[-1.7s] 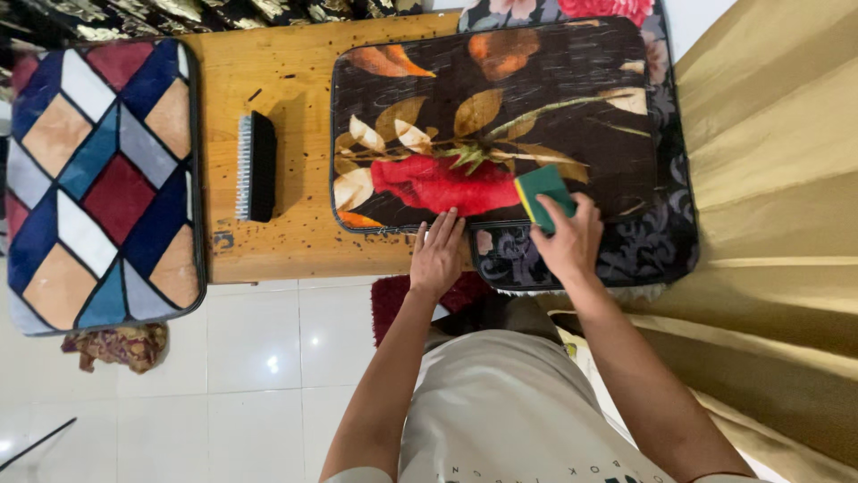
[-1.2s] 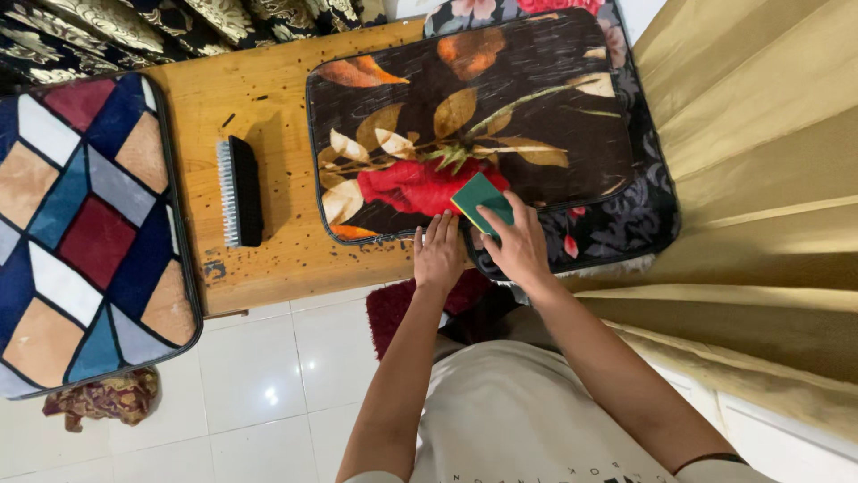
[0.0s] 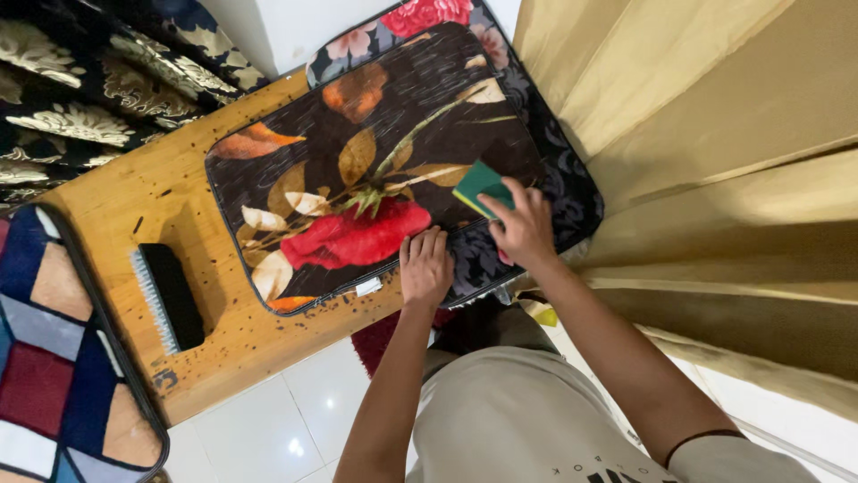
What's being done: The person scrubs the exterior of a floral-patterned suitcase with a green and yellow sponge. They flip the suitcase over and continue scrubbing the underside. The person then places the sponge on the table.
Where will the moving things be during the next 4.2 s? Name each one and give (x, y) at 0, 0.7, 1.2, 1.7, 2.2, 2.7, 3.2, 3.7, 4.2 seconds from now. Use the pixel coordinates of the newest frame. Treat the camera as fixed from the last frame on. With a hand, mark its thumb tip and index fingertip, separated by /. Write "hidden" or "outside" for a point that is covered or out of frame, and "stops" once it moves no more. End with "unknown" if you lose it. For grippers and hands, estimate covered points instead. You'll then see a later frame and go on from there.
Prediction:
green and yellow sponge: (484, 190) (467, 186) (489, 139) (460, 146) (414, 179) (461, 131) (415, 163) (471, 128) (438, 160)
left hand: (446, 254)/(442, 231) (455, 241)/(452, 220) (428, 231)/(422, 215) (411, 231)/(389, 208) (401, 219)/(392, 207) (395, 211)/(387, 195) (402, 210)/(377, 188) stops
right hand: (495, 222)/(482, 196) (478, 215)/(467, 189) (494, 169)/(496, 138) (475, 176)/(464, 150) (432, 206)/(420, 182) (467, 162)/(464, 133) (433, 194)/(419, 173) (470, 159)/(474, 116) (451, 192)/(430, 159)

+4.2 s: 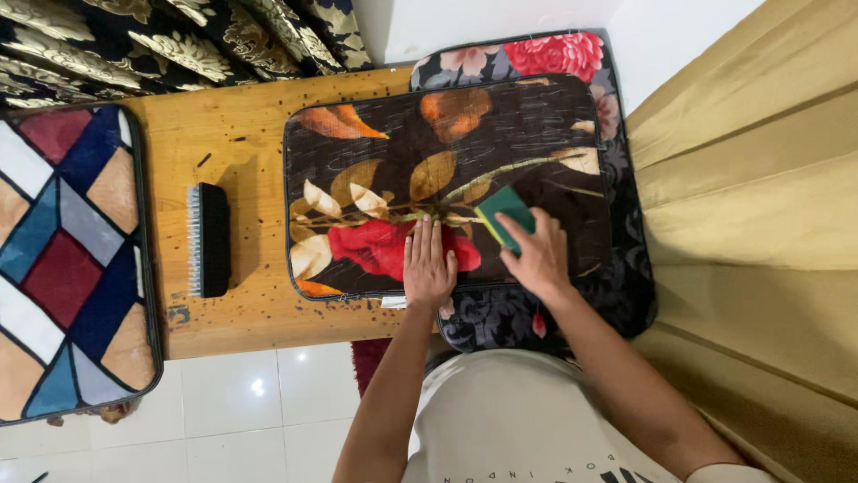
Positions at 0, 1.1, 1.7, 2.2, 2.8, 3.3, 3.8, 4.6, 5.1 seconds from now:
green and yellow sponge: (507, 217) (592, 204) (537, 240) (559, 242) (549, 265) (454, 259) (441, 287) (531, 276) (641, 267)
left hand: (449, 252)/(434, 221) (452, 252)/(437, 222) (477, 300)/(487, 279) (462, 317)/(469, 296) (428, 323)/(432, 291) (418, 324)/(418, 291) (414, 320)/(416, 286) (470, 312)/(473, 282) (491, 312)/(495, 282)
right hand: (507, 252)/(500, 215) (573, 227)/(590, 193) (527, 271)/(532, 236) (542, 269)/(559, 237) (530, 287)/(541, 257) (451, 288)/(446, 257) (440, 315)/(435, 288) (525, 304)/(529, 279) (626, 291)/(643, 264)

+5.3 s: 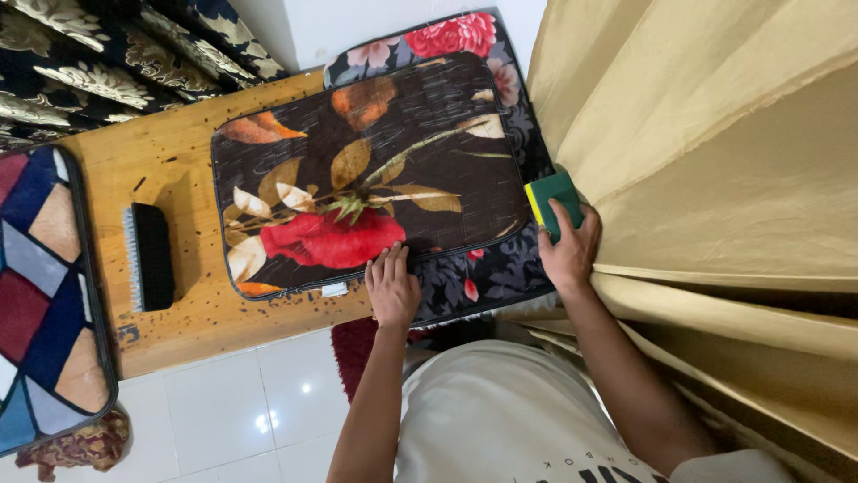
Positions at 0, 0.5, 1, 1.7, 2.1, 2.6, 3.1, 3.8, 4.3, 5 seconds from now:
green and yellow sponge: (554, 204) (509, 216) (455, 230) (514, 187) (422, 229) (515, 192) (506, 219) (446, 230) (389, 232) (418, 220)
left hand: (407, 274)/(404, 247) (410, 273)/(406, 246) (411, 274)/(404, 245) (405, 273)/(400, 242) (393, 275)/(391, 237) (393, 276)/(392, 238) (388, 279)/(390, 244) (375, 282)/(374, 251) (373, 279)/(366, 246) (388, 264)/(385, 235)
right hand: (542, 229)/(553, 199) (504, 243)/(507, 217) (461, 260)/(459, 232) (507, 216)/(515, 187) (426, 253)/(419, 230) (499, 217)/(510, 194) (496, 241)/(505, 218) (445, 260)/(449, 232) (393, 266)/(382, 237) (422, 251)/(416, 223)

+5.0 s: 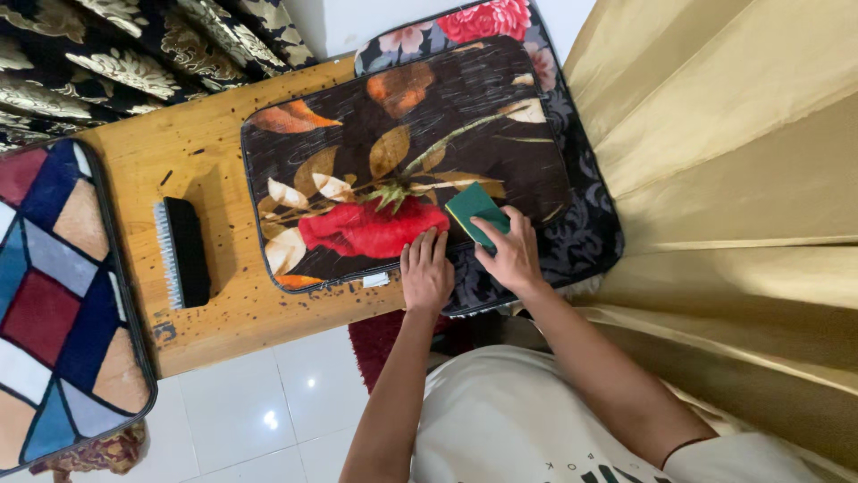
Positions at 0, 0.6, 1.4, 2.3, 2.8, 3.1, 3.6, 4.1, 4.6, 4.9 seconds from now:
green and yellow sponge: (477, 215) (543, 175) (472, 158) (439, 139) (473, 130) (468, 121) (442, 122) (393, 119) (467, 70) (393, 94)
left hand: (445, 261)/(441, 231) (446, 251)/(440, 228) (428, 230)/(416, 207) (411, 201)/(398, 174) (407, 196)/(393, 169) (406, 192)/(394, 165) (404, 192)/(391, 167) (388, 154)/(374, 130) (383, 146)/(362, 117) (383, 143)/(370, 118)
right hand: (481, 246)/(477, 218) (530, 209)/(542, 178) (470, 190)/(474, 155) (433, 172)/(437, 136) (471, 165)/(469, 130) (463, 156)/(462, 121) (446, 157)/(435, 119) (396, 151)/(386, 120) (462, 104)/(457, 68) (395, 127)/(387, 92)

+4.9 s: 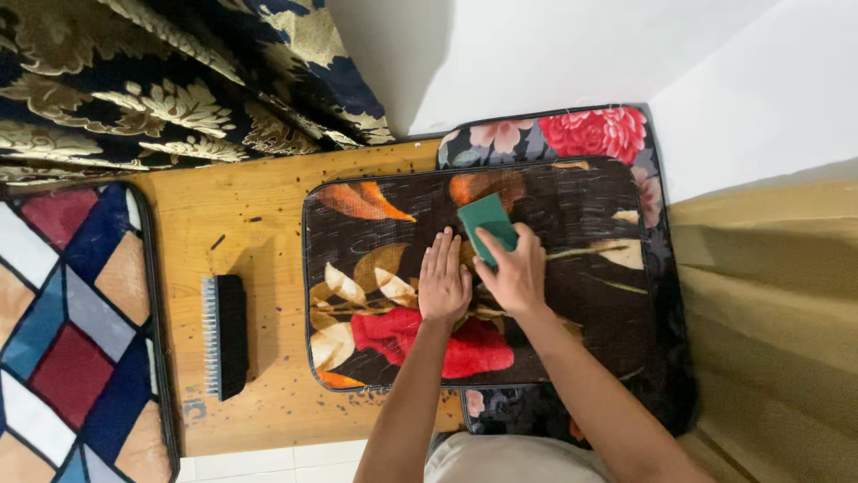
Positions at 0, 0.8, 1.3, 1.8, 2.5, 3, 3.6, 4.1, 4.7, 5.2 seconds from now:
green and yellow sponge: (488, 227) (610, 210) (574, 246) (533, 277) (601, 315) (584, 349) (564, 386) (675, 392) (663, 420) (625, 401)
left hand: (463, 267)/(454, 236) (465, 265)/(458, 234) (468, 264)/(462, 236) (482, 323)/(472, 292) (489, 352)/(478, 317) (489, 357)/(478, 323) (525, 406)/(516, 373) (536, 425)/(525, 392) (597, 458)/(601, 425) (547, 429)/(545, 397)
right hand: (481, 259)/(483, 227) (579, 234)/(602, 208) (559, 279)/(567, 247) (519, 311)/(528, 281) (576, 340)/(596, 317) (565, 377)/(578, 352) (551, 416)/(558, 393) (649, 412)/(672, 392) (641, 442)/(661, 425) (604, 425)/(629, 405)

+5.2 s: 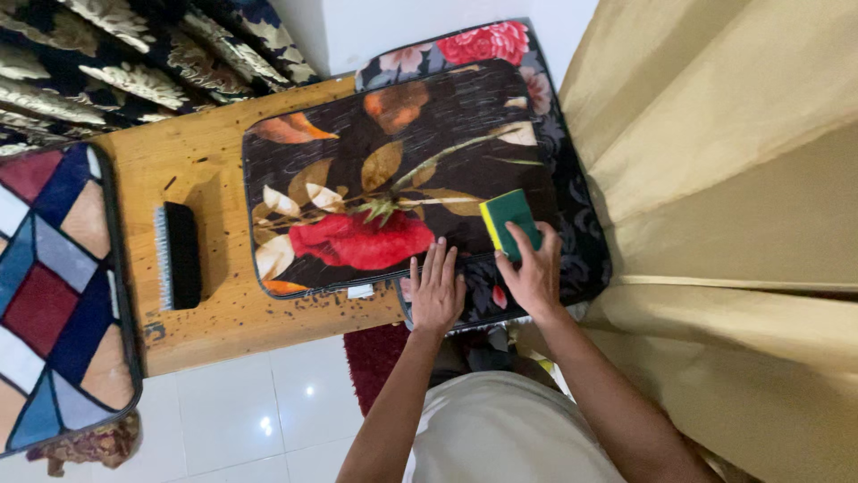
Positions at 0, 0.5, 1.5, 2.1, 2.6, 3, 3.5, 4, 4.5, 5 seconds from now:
green and yellow sponge: (509, 223) (444, 202) (478, 185) (492, 205) (574, 211) (509, 245) (557, 230) (446, 243) (489, 210) (460, 217)
left hand: (460, 277)/(452, 246) (409, 242)/(395, 215) (400, 225)/(387, 196) (446, 260)/(457, 235) (471, 284)/(482, 260) (476, 303)/(480, 277) (464, 303)/(459, 276) (427, 286)/(412, 253) (418, 276)/(410, 248) (418, 266)/(414, 238)
right hand: (500, 253)/(511, 222) (446, 234)/(441, 202) (471, 217)/(476, 185) (481, 234)/(489, 204) (553, 232)/(577, 209) (506, 274)/(511, 249) (540, 257)/(557, 232) (449, 271)/(446, 245) (483, 242)/(488, 206) (455, 242)/(454, 208)

